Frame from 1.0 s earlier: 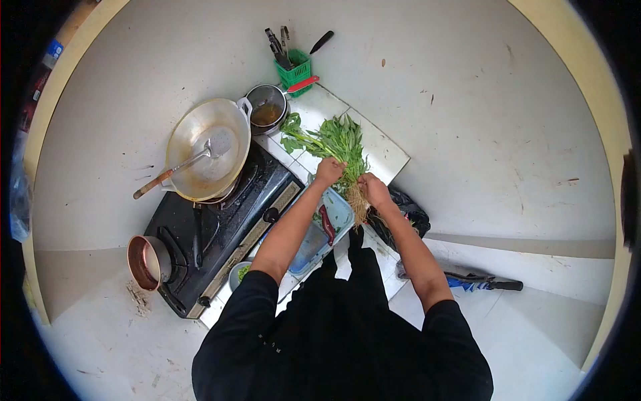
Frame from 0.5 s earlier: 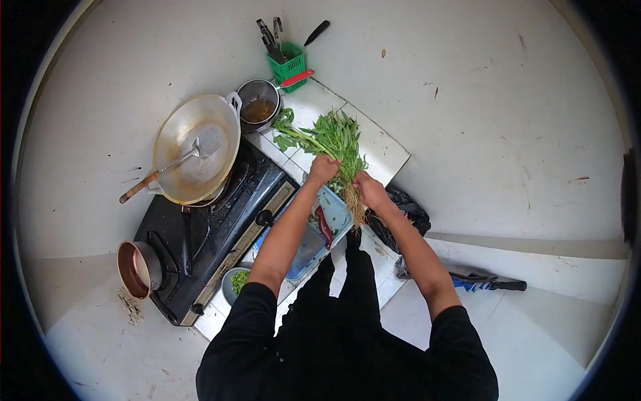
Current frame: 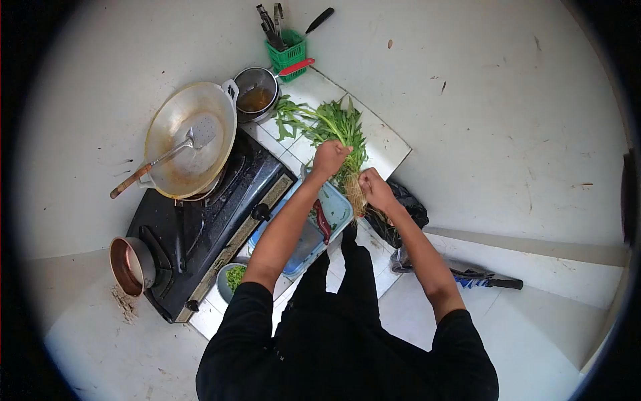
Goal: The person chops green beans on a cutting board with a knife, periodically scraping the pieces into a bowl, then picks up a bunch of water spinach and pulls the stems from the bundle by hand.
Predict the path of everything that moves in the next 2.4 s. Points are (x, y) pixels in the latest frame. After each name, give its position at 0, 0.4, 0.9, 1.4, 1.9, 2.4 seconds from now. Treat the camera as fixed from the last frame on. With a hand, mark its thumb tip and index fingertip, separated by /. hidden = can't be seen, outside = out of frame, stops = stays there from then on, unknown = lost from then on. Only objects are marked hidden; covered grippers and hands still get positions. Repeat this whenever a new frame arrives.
small bunch of water spinach stalks with roots: (322, 126) (319, 123) (321, 109) (316, 93) (349, 134) (327, 157)
large bundle of water spinach: (346, 150) (344, 139) (348, 149) (353, 150) (342, 124) (342, 124)
left hand: (350, 146)/(340, 152) (348, 151)/(341, 151) (340, 122)/(334, 124) (339, 95)/(337, 93) (357, 126)/(358, 137) (306, 170)/(304, 152)
right hand: (359, 183)/(361, 178) (348, 183)/(362, 165) (355, 185)/(364, 169) (364, 182)/(375, 166) (345, 151)/(364, 110) (340, 155)/(331, 138)

